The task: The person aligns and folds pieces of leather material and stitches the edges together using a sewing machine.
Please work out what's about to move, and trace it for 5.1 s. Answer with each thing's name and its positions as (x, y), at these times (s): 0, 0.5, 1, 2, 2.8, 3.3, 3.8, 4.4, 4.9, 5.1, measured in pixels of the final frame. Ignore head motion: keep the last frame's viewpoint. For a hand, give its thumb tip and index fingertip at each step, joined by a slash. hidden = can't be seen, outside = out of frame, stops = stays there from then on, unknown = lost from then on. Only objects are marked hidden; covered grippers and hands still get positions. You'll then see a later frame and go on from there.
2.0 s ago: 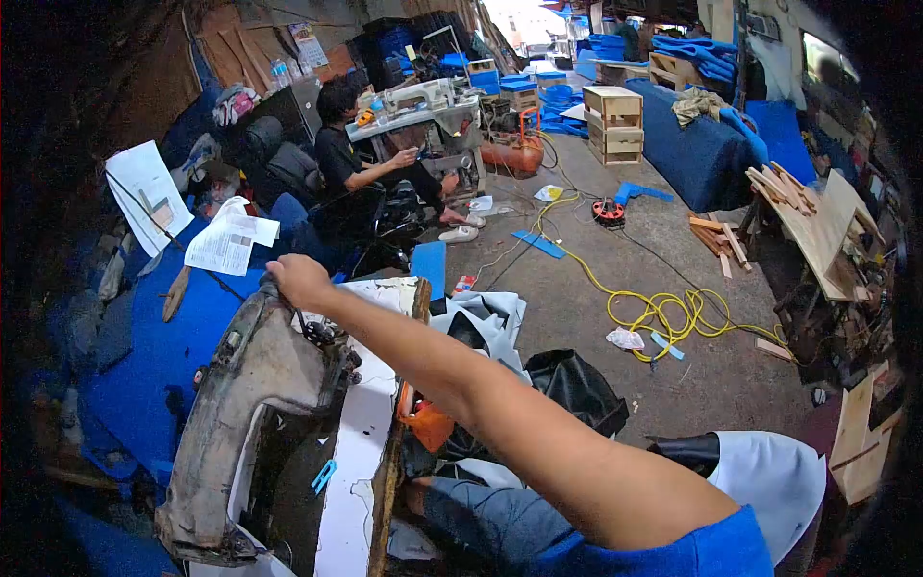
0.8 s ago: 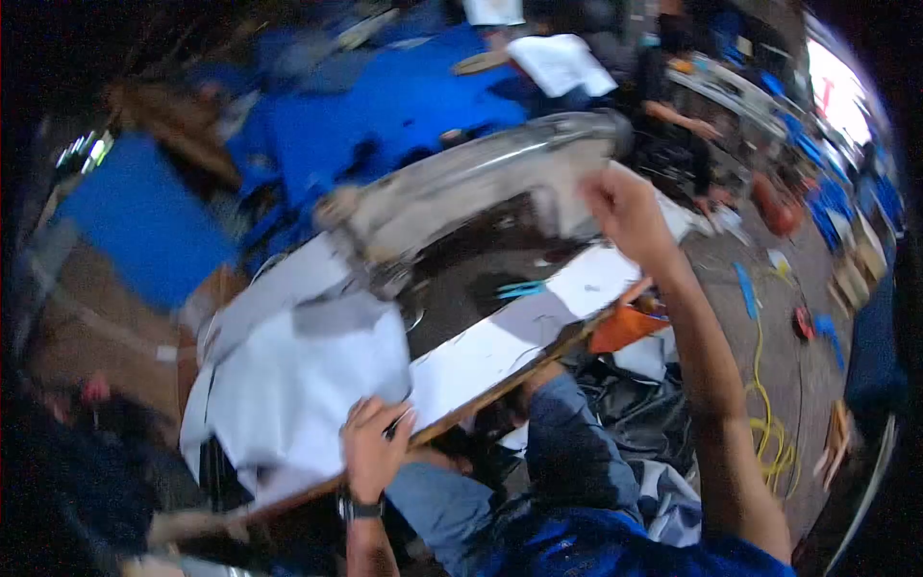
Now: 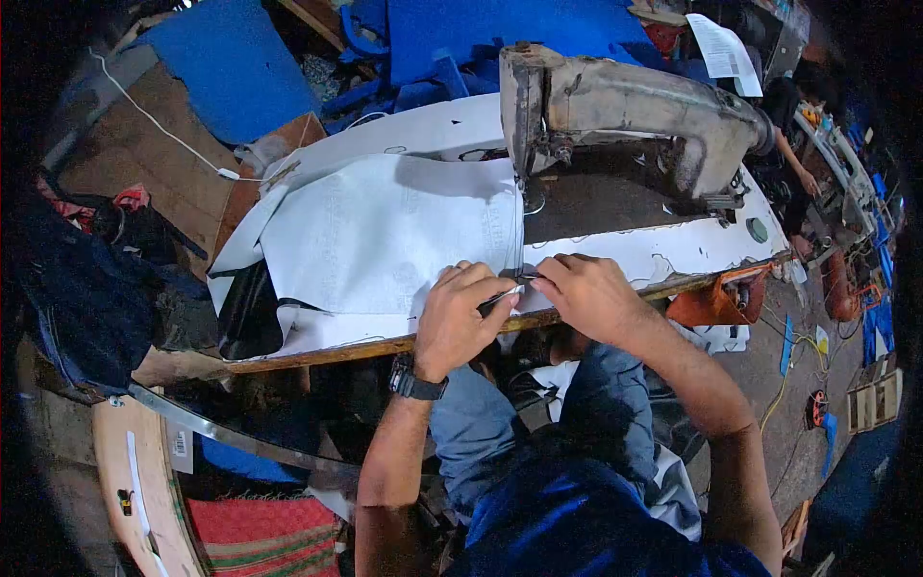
blue thread snips: (525, 273) (562, 235) (634, 200) stops
stitched black and white leather piece: (378, 242) (376, 244) (419, 311) (661, 429) (829, 338) (746, 342) stops
black leather panel with white backing: hidden hidden hidden hidden hidden (685, 526) (688, 522) (731, 546) (720, 467) (561, 417)
left hand: (511, 300)/(506, 287) (509, 291)/(501, 281) (460, 422)/(432, 378) (662, 469)/(689, 437) (616, 404)/(613, 360) (574, 391)/(575, 359) (601, 415)/(610, 391) (685, 459)/(701, 419) (655, 400)/(646, 391) (560, 364)/(558, 351)
right hand: (543, 286)/(552, 278) (578, 248)/(585, 244) (527, 402)/(498, 382) (679, 469)/(662, 454) (847, 370)/(848, 368) (703, 447)/(698, 444) (702, 518)/(710, 512) (742, 459)/(751, 455) (773, 380)/(762, 324) (720, 408)/(691, 369)

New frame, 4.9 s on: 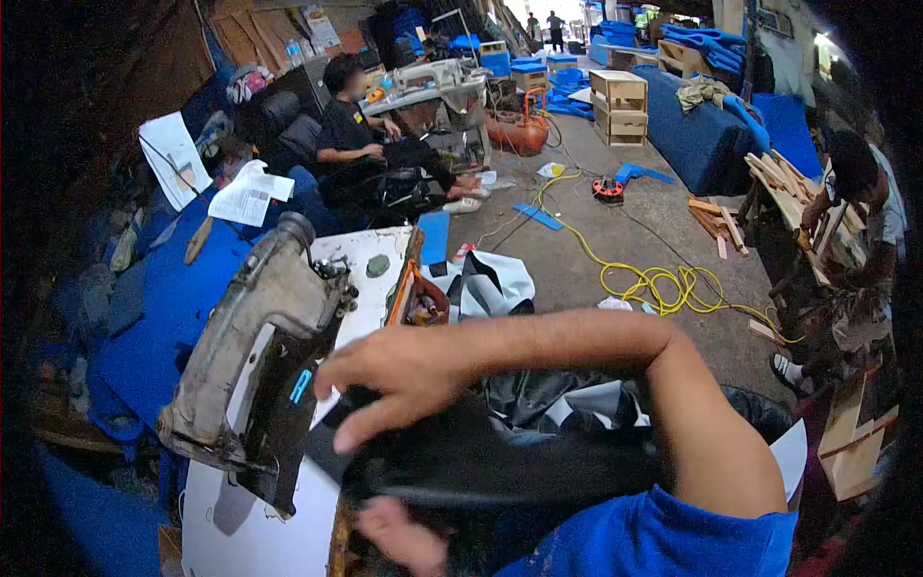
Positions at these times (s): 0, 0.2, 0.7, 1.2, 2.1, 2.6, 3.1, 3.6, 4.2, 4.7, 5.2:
black leather panel with white backing: (483, 454) (381, 561) (357, 546) (404, 325) (481, 251) (527, 289) (503, 424) (474, 526) (474, 534) (532, 491) (375, 514)
black leather panel with white backing: hidden hidden hidden hidden hidden (601, 419) (601, 419) (601, 419) (579, 417) (607, 213) (442, 244)
left hand: (403, 487)/(404, 483) (335, 547)/(337, 537) outside (193, 508)/(184, 475) (402, 530)/(390, 515) outside/(436, 572) (554, 463)/(559, 430) (342, 496)/(320, 462) (332, 568)/(310, 545) (601, 548)/(606, 502) (397, 463)/(376, 429)
right hand: (353, 445)/(342, 407) (413, 453)/(403, 439) (420, 469)/(438, 480) (440, 138)/(425, 150) (463, 88)/(452, 77) (492, 27)/(499, 2) (533, 445)/(516, 431) (669, 389)/(674, 382) (579, 453)/(593, 429) unknown

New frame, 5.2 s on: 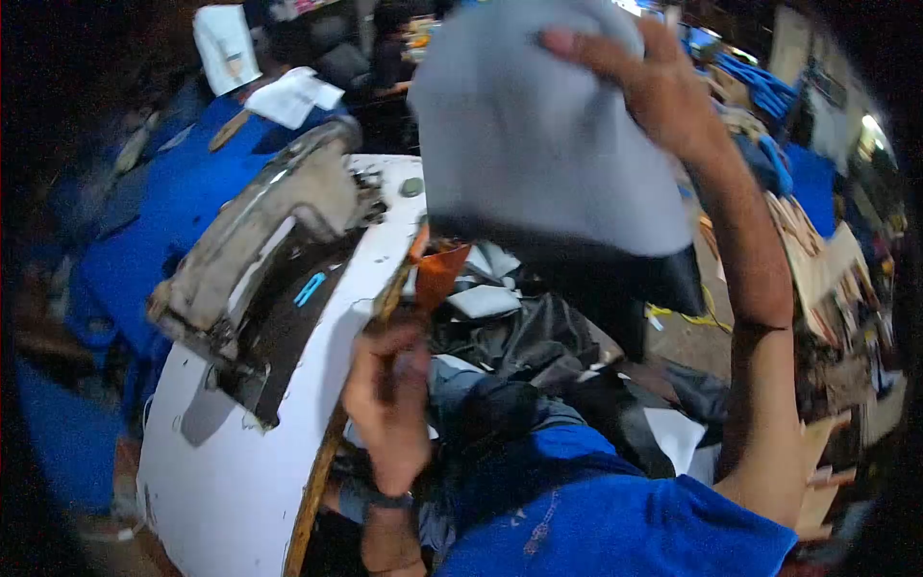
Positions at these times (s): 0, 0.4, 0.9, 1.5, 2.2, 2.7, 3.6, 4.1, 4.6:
black leather panel with white backing: (526, 426) (526, 426) (526, 426) (526, 426) (526, 426) (526, 426) (526, 426) (526, 426) (478, 314)
black leather panel with white backing: (541, 151) (495, 276) (514, 337) (482, 337) (406, 518) (396, 516) (465, 566) (429, 458) (487, 414)
left hand: (446, 355)/(428, 316) (410, 310)/(376, 287) (454, 419)/(418, 354) (408, 497)/(393, 462) outside outside unknown
right hand: (579, 75)/(544, 31) (473, 196)/(461, 179) (520, 283)/(486, 263) (513, 191)/(501, 160) (525, 420)/(481, 424) (476, 390)/(448, 389) (557, 415)/(553, 389) (446, 345)/(444, 334) (499, 364)/(491, 353)

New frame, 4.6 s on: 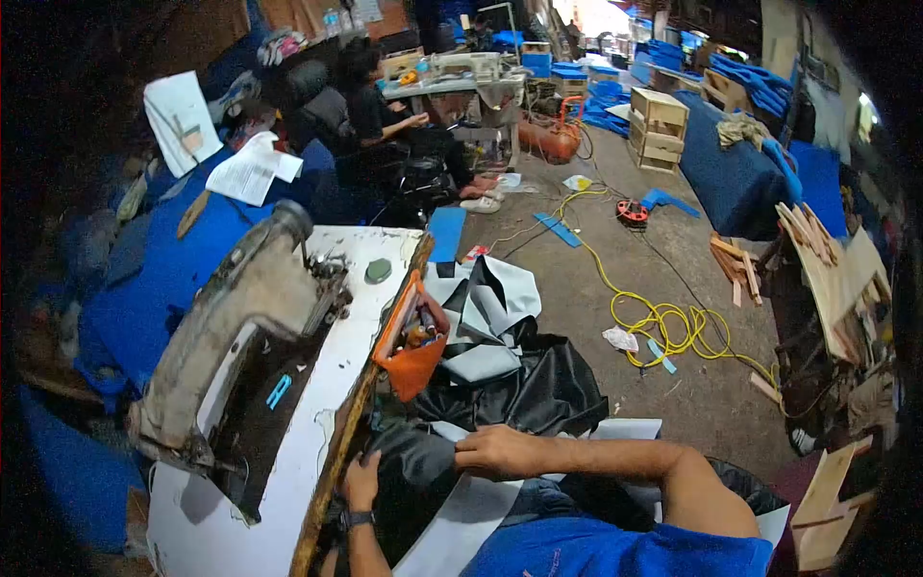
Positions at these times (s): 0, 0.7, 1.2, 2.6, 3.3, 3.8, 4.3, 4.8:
black leather panel with white backing: (411, 476) (335, 538) outside hidden (399, 350) (375, 412) (189, 576) hidden
black leather panel with white backing: (461, 519) (406, 567) (398, 571) (384, 537) (270, 496) (260, 523) outside outside
left hand: (380, 454)/(364, 455) (362, 502)/(365, 494) (366, 528)/(369, 517) outside unknown
right hand: (471, 474)/(462, 464) (435, 506)/(404, 503) (377, 526)/(369, 516) (476, 134)/(472, 125) (337, 239)/(347, 229) (362, 238)/(374, 230) (373, 440)/(384, 423) (255, 472)/(259, 461)

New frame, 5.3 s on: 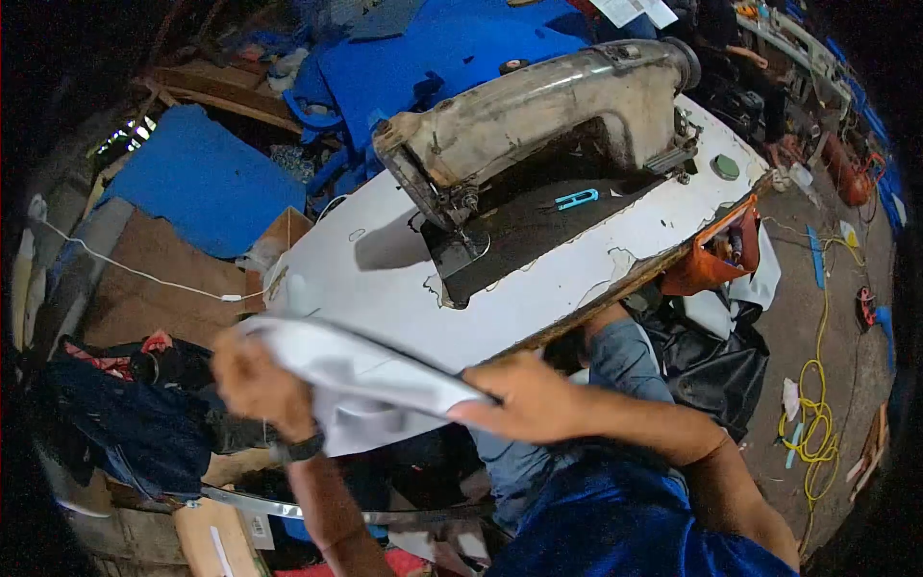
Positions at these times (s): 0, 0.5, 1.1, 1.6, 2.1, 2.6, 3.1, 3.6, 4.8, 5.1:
black leather panel with white backing: (277, 395) (286, 396) (287, 392) (287, 391) (292, 394) (294, 388) (296, 385) (293, 383) (282, 377) (281, 382)
black leather panel with white backing: (361, 378) (439, 360) (431, 358) (437, 358) (442, 358) (442, 358) (450, 349) (452, 360) (409, 339) (410, 339)
left hand: (253, 323)/(247, 315) (469, 274)/(459, 261) (466, 274)/(455, 269) (466, 270)/(455, 266) (473, 264)/(456, 265) (469, 264)/(456, 265) (472, 265)/(456, 265) (476, 265)/(478, 257) (465, 280)/(470, 260) (465, 279)/(471, 261)
right hand: (458, 416)/(472, 399) (549, 402)/(552, 386) (523, 353)/(511, 324) (531, 360)/(509, 327) (547, 362)/(515, 330) (547, 352)/(524, 326) (545, 352)/(526, 326) (552, 360)/(526, 328) (527, 333)/(502, 313) (517, 291)/(502, 278)

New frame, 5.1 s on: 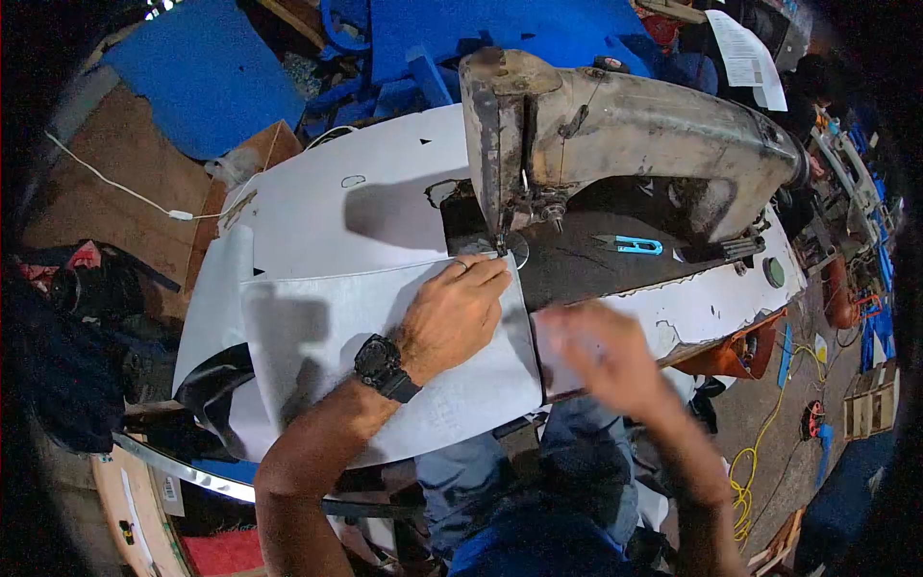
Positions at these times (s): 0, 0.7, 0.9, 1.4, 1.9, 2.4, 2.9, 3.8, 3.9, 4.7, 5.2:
black leather panel with white backing: (213, 375) (214, 378) (216, 374) (212, 381) (209, 381) (212, 378) (212, 380) (228, 423) (226, 426) hidden hidden
black leather panel with white backing: (397, 353) (391, 345) (393, 340) (391, 341) (389, 349) (395, 346) (399, 346) (403, 388) (405, 389) (429, 367) (473, 351)
left hand: (491, 298)/(504, 277) (499, 302)/(505, 290) (504, 301)/(508, 290) (503, 307)/(507, 292) (503, 315)/(505, 302) (502, 315)/(504, 302) (499, 299)/(504, 284) (507, 467)/(516, 446) (521, 471)/(530, 450) (518, 464)/(524, 457) (539, 467)/(548, 450)
right hand: (558, 341)/(545, 320) (597, 385)/(600, 378) (777, 119)/(777, 105) (799, 159)/(796, 141) (711, 292)/(711, 278) (659, 303)/(667, 289) (657, 304)/(668, 293) (551, 424)/(546, 418) (550, 428)/(541, 428) (542, 415)/(531, 419) (538, 422)/(513, 417)

